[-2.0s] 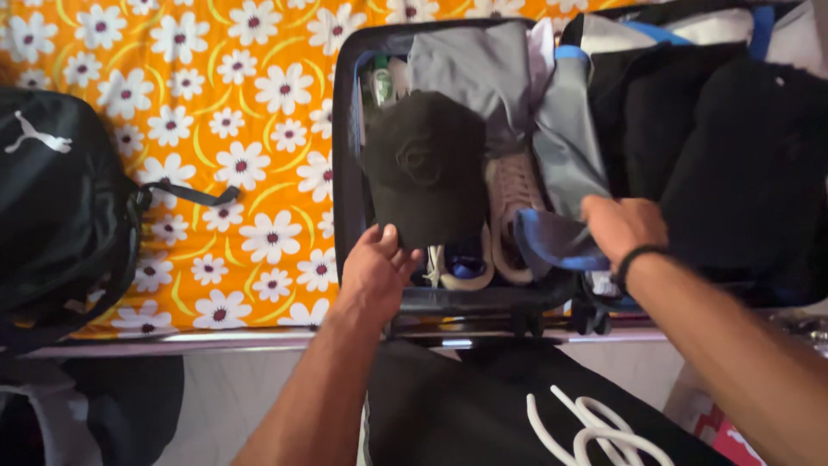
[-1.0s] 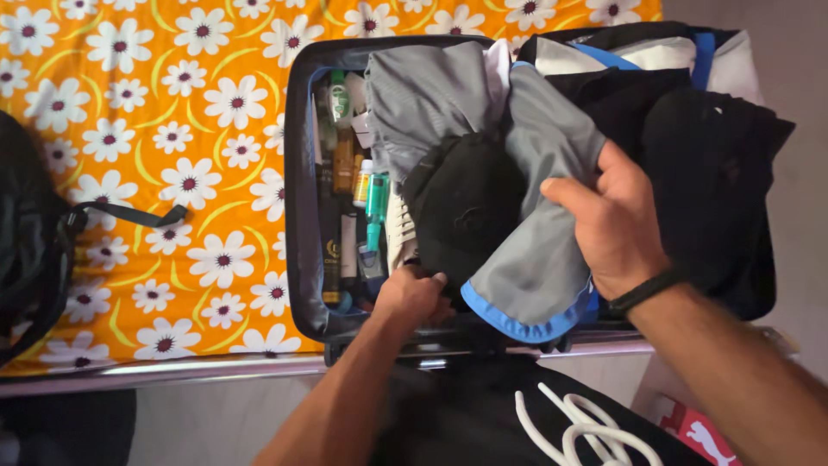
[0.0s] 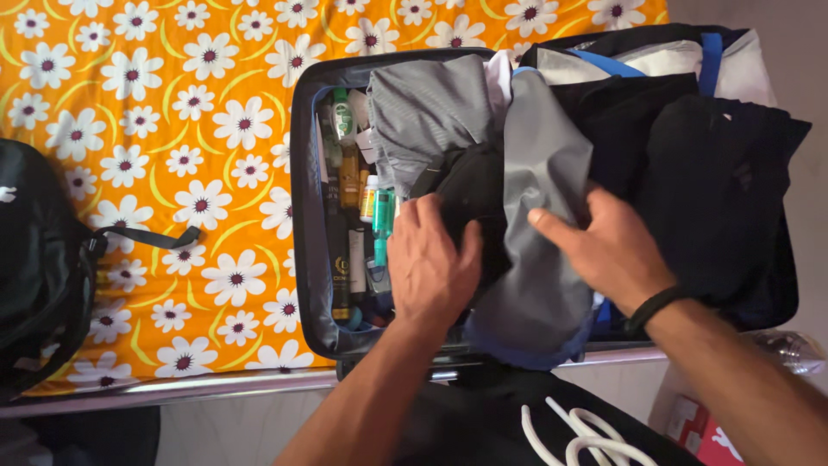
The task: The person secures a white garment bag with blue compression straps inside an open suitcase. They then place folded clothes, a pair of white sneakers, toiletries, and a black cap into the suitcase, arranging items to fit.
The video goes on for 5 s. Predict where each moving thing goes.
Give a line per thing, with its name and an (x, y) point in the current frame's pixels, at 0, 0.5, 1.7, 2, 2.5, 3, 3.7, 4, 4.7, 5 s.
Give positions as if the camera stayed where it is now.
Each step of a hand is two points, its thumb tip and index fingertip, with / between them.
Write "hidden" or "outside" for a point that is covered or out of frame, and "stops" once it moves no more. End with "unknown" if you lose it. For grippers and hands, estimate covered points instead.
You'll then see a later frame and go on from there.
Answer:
black cap: (476, 205) (485, 203) (459, 221) stops
grey divider flap with blue trim: (543, 220) (541, 155) stops
dark shorts with elastic waistband: (718, 201) (718, 192) (503, 211) (426, 218) (380, 256) (382, 213) (372, 242) (361, 202) (348, 106) (339, 97)
left hand: (475, 228)/(435, 200) (514, 239)/(455, 191) (416, 209)/(428, 225) (304, 157)/(397, 177) (317, 200)/(365, 225) (342, 180)/(354, 156) (328, 212)/(337, 186) (318, 192)/(323, 158) (332, 182)/(336, 138) (333, 177)/(337, 152)
right hand: (534, 211)/(556, 205) (641, 204)/(705, 197) unknown

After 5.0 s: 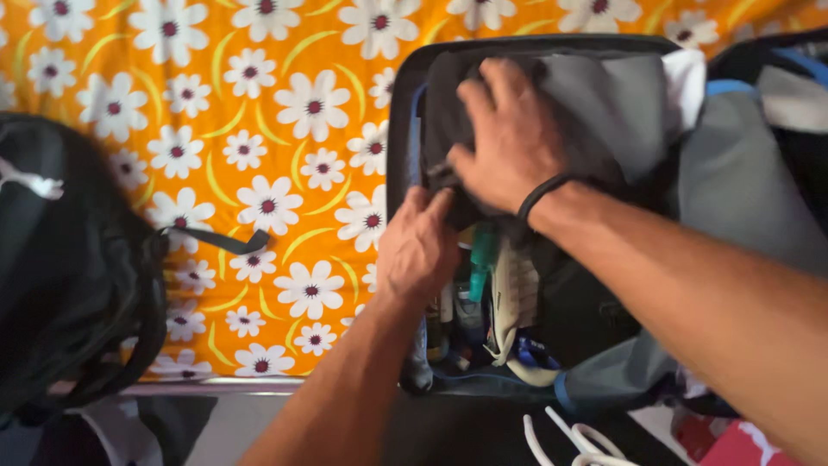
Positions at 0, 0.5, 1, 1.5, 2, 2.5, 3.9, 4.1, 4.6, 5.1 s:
dark shorts with elastic waistband: (472, 136) (467, 159) (458, 154) (462, 154) (456, 154) (470, 142) (477, 197) stops
folded black garment: (805, 168) (805, 168) (805, 168) (805, 168) (805, 168) (805, 168) (805, 168) (805, 168) (780, 172) (766, 192)
left hand: (445, 225)/(449, 190) (414, 175)/(401, 181) (398, 157)/(376, 144) (403, 124)/(399, 128) (397, 113)/(391, 115) (461, 175)/(449, 158) (607, 404)/(593, 371) (620, 434)/(600, 393) (612, 432)/(592, 390) (625, 394)/(602, 346)
right hand: (461, 149)/(467, 88) (469, 201)/(460, 133) (482, 170)/(448, 111) (450, 181)/(455, 104) (452, 140)/(449, 70) (472, 222)/(464, 164) (801, 355)/(807, 327) (792, 338)/(818, 311) (790, 289)/outside (803, 304)/(824, 310)

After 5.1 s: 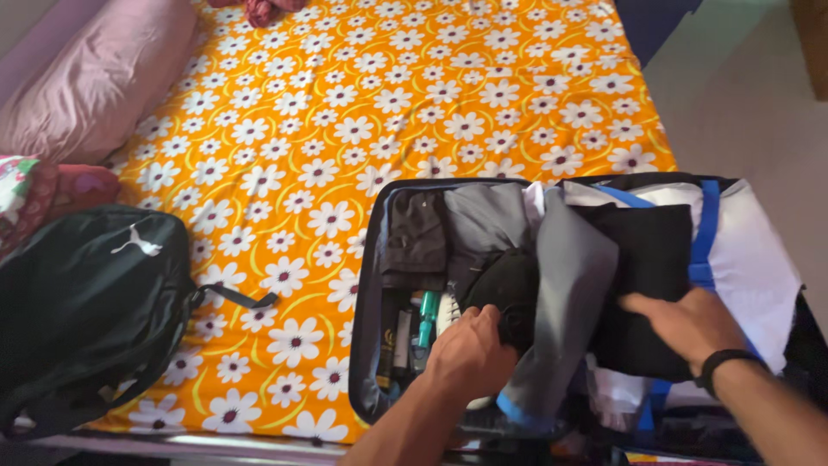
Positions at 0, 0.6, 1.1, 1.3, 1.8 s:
folded black garment: (643, 285) (584, 251) (535, 251) (523, 242) (501, 282)
left hand: (504, 350)/(492, 326) (518, 260)/(527, 276) (466, 231)/(504, 235) (441, 233)/(496, 234) (446, 327)/(451, 320)
right hand: (628, 304)/(662, 323) (581, 267)/(576, 232) (540, 249)/(521, 222) (533, 239)/(503, 226) (483, 273)/(492, 279)

